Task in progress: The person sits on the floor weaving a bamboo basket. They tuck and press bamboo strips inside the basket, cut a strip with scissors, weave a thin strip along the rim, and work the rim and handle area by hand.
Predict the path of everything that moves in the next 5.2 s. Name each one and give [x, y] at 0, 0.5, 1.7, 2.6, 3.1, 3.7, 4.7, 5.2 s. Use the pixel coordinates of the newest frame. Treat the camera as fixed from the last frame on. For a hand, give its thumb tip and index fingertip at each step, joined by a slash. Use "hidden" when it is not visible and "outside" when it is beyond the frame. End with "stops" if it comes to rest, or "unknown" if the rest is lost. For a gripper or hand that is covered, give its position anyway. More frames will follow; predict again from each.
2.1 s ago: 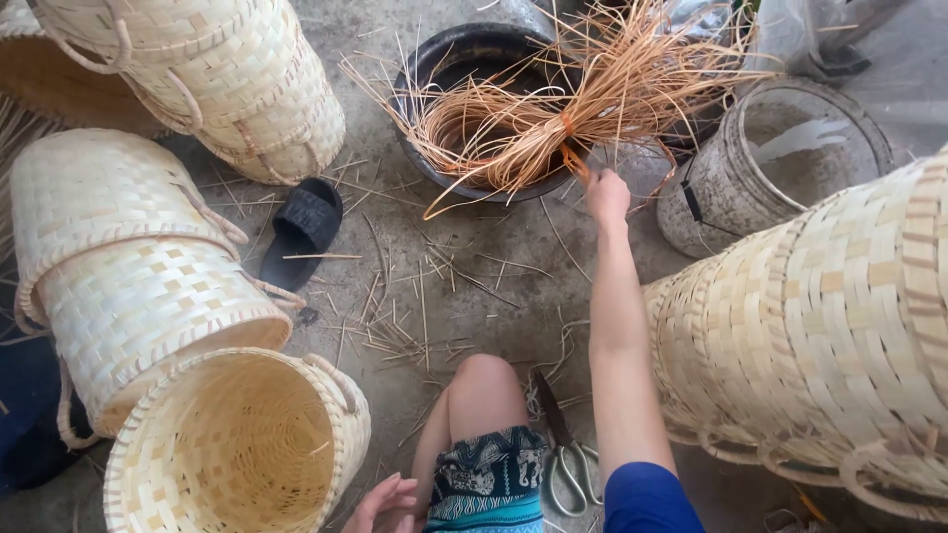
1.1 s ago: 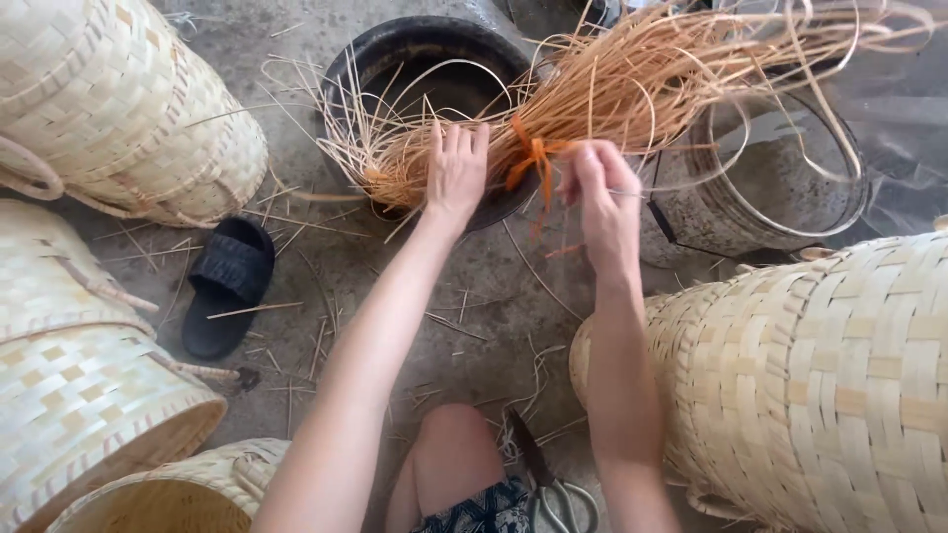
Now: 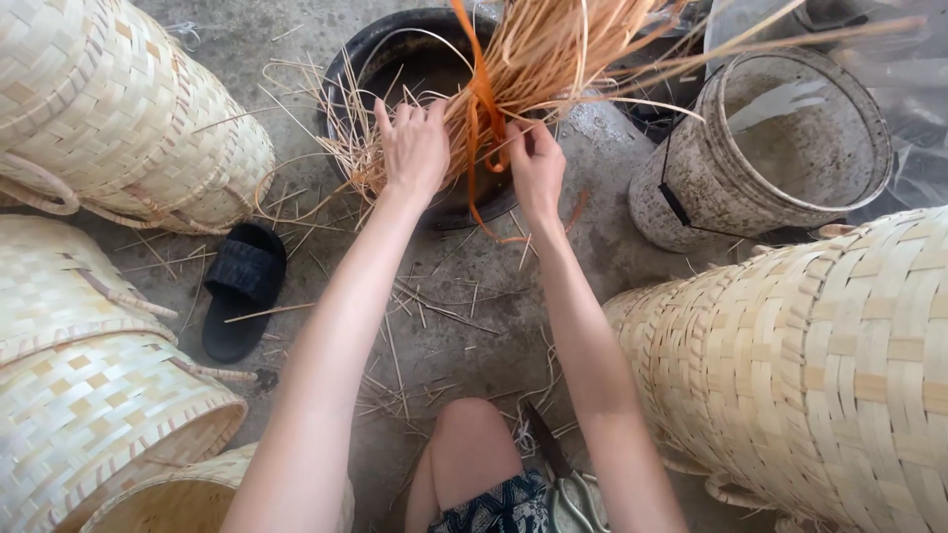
bundle of orange bamboo strips: [486, 101] [483, 98] [479, 121] [483, 119] [519, 115] [522, 137] stops
orange plastic tie string: [478, 118] [469, 117] [501, 259] [454, 128] [494, 336] outside stops
long thin bamboo strip: hidden hidden hidden hidden hidden hidden [389, 440] [197, 484]
left hand: [434, 123]/[439, 98] [426, 130]/[435, 104] [438, 146]/[437, 124] [437, 144]/[433, 137] [455, 105]/[437, 59] [365, 250]/[354, 207] outside/[315, 524] outside
right hand: [511, 128]/[508, 134] [501, 124]/[506, 126] [526, 406]/[533, 393] [436, 163]/[435, 182] outside outside/[677, 528] outside [416, 475]/[408, 465]

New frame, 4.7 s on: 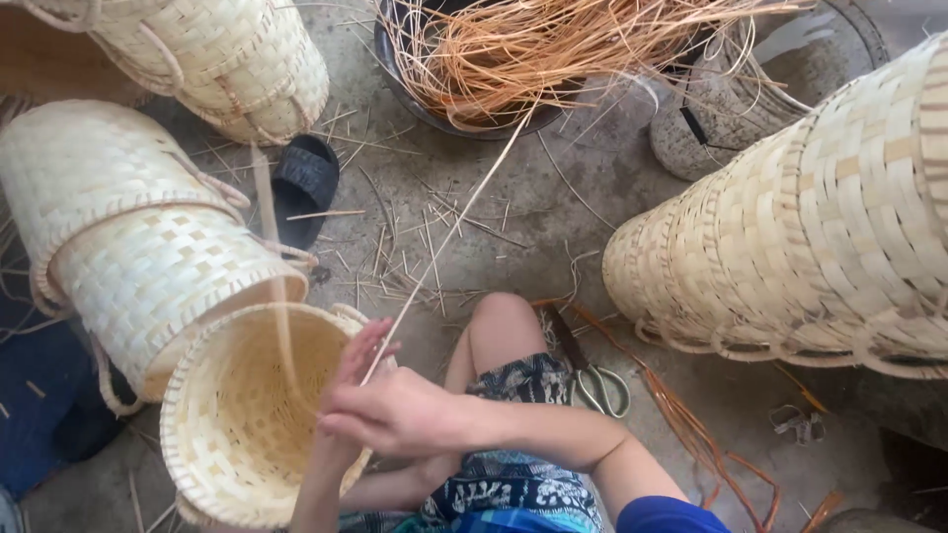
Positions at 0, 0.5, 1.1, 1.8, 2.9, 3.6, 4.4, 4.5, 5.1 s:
metal scissors: [584, 367] [584, 367] [572, 344] [600, 325] [554, 365] stops
long thin bamboo strip: [437, 255] [263, 310] [285, 377] [261, 396] [314, 498] [350, 425] [367, 367] [373, 351] outside
left hand: [372, 374]/[369, 327] outside/[60, 512] [130, 511]/[127, 480] [111, 512]/[118, 493] [302, 424]/[318, 411] [337, 488]/[355, 474] outside/[292, 517] outside outside
right hand: [336, 432]/[342, 423] [449, 303]/[441, 299] [571, 302]/[589, 284] [590, 335]/[599, 340] [525, 291]/[522, 279] [367, 297]/[359, 301] [469, 177]/[456, 185] [515, 135]/[498, 139] [447, 174]/[451, 170]

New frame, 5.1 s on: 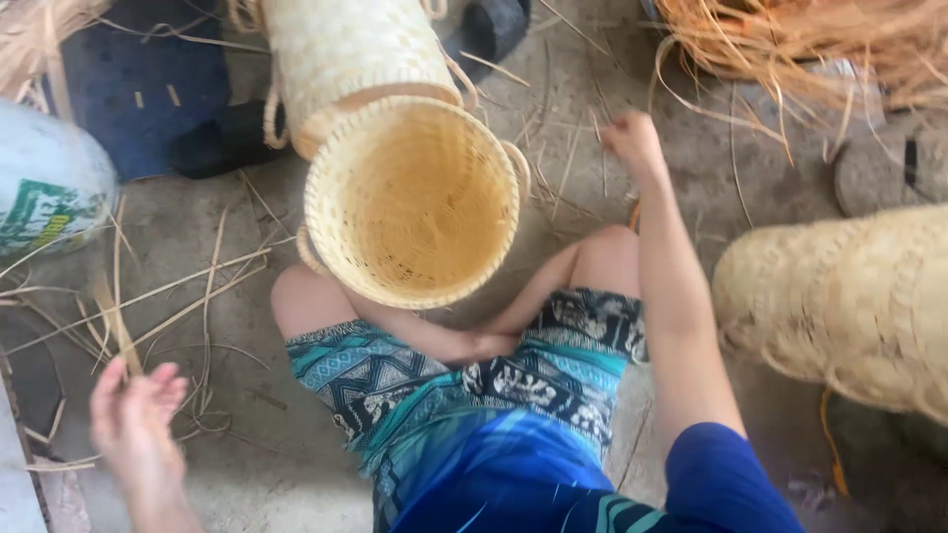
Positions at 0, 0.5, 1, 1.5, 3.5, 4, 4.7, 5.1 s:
small woven bamboo basket with handles: [413, 201] [413, 201] [413, 201] [413, 201] [413, 201] [413, 201] [413, 201] [426, 217]
long thin bamboo strip: [121, 338] [208, 324] [396, 286] [413, 278] [443, 242] [146, 121] [484, 134] [691, 141]
metal weaving needle: hidden hidden hidden [474, 285] hidden hidden hidden [573, 239]
left hand: [144, 380]/[119, 360] [217, 353]/[226, 340] [385, 309]/[400, 300] [406, 301]/[416, 284] [131, 359]/[144, 355] [120, 164]/[145, 173] [444, 251]/[420, 181] [443, 286]/[440, 280]
right hand: [602, 131]/[606, 130] [601, 189]/[609, 194] [452, 232]/[433, 217] [433, 271]/[432, 248] unknown

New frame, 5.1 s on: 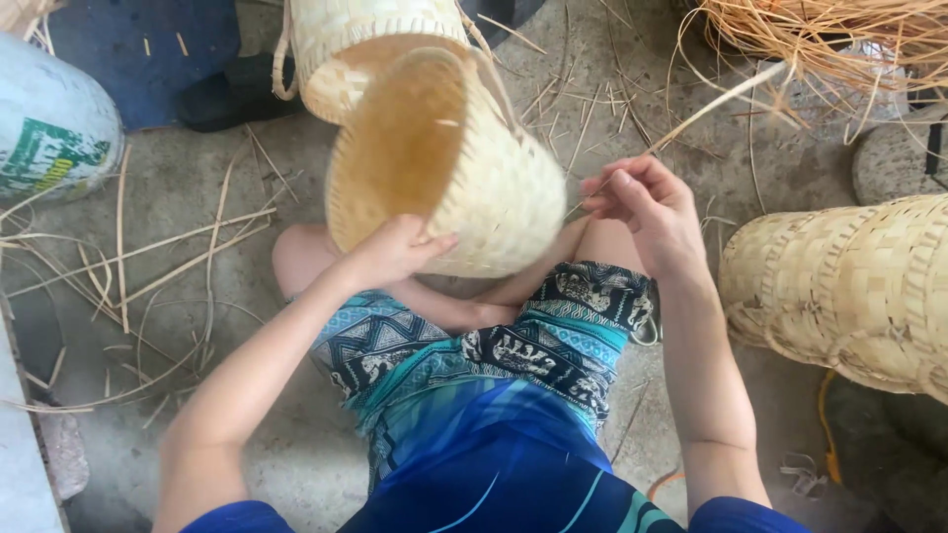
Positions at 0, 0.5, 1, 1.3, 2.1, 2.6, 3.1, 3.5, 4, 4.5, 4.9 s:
small woven bamboo basket with handles: [444, 166] [491, 195] [468, 198] [475, 190] [470, 175] [468, 181] [472, 179] [473, 179] [468, 174] [468, 181] [507, 184]
long thin bamboo strip: [718, 101] [812, 135] [716, 98] [661, 102] [663, 117] [647, 162] [615, 147] [629, 82] [677, 116] [626, 81] [601, 16]
metal weaving needle: [590, 198] [607, 202] [532, 192] [513, 160] [483, 166] [476, 171] [473, 162] [470, 156] [487, 169] hidden hidden
left hand: [456, 241]/[452, 237] [464, 337]/[469, 314] [441, 198]/[457, 193] [401, 106]/[444, 119] [411, 170]/[440, 171] [411, 176]/[435, 175] [414, 176]/[437, 176] [413, 176]/[434, 175] [410, 177]/[432, 173] [419, 154]/[451, 150] [476, 171]/[496, 160]
right hand: [619, 175]/[607, 169] [678, 168]/[671, 163] [601, 149]/[592, 143] [539, 137]/[531, 135] [508, 150]/[510, 149] [491, 162]/[496, 155] [469, 160]/[469, 160] [481, 140]/[484, 134] [517, 150]/[517, 149] [508, 159]/[522, 127] [528, 233]/[530, 218]

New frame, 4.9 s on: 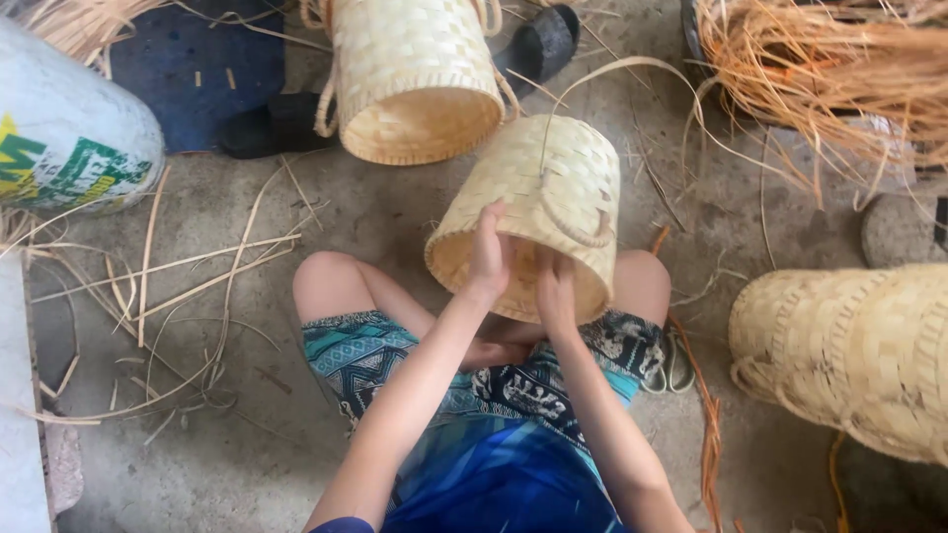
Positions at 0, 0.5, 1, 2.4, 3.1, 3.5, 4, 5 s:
small woven bamboo basket with handles: [529, 219] [525, 215] [509, 218] [508, 231] [511, 230] [519, 225] [518, 228] [516, 213]
long thin bamboo strip: [622, 64] [654, 63] [591, 375] [521, 379] [510, 378] [500, 370] stops
left hand: [497, 205]/[517, 194] [470, 202]/[488, 193] [439, 201]/[459, 186] [443, 212]/[466, 208] [449, 213]/[471, 214] [440, 225]/[478, 221] [473, 234]/[484, 221] [461, 207]/[477, 199]
right hand: [545, 265]/[547, 250] [522, 302]/[515, 291] [644, 477]/[632, 468] [526, 260]/[527, 256] [505, 237]/[511, 238] [500, 236]/[506, 220] [504, 242]/[506, 233] [511, 266]/[528, 243]

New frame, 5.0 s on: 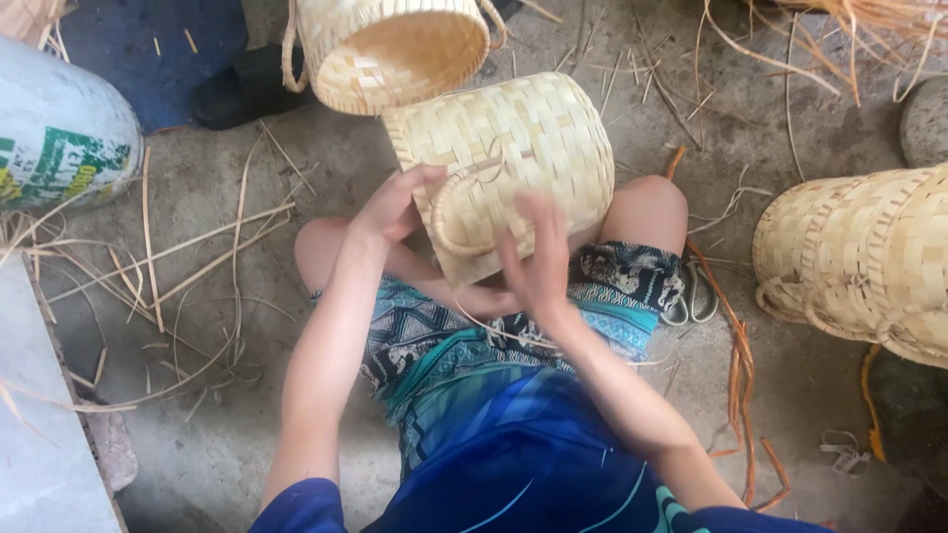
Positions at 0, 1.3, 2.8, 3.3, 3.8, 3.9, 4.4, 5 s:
small woven bamboo basket with handles: [501, 170] [457, 166] [436, 199] [453, 147] [474, 144] [475, 150] [477, 156] [485, 159]
long thin bamboo strip: [504, 333] [601, 371] [639, 302] [595, 266] [552, 231] [541, 254] [475, 225] [488, 225]
metal weaving needle: hidden hidden hidden hidden hidden hidden [471, 106] [485, 85]
left hand: [441, 171]/[460, 160] [407, 200]/[436, 171] [382, 164]/[411, 128] [397, 18]/[421, 32] [426, 19]/[450, 58] [432, 28]/[452, 64] [434, 35]/[453, 51] [446, 40]/[471, 59]
right hand: [496, 230]/[512, 203] [490, 275]/[495, 247] [762, 396]/[734, 367] unknown

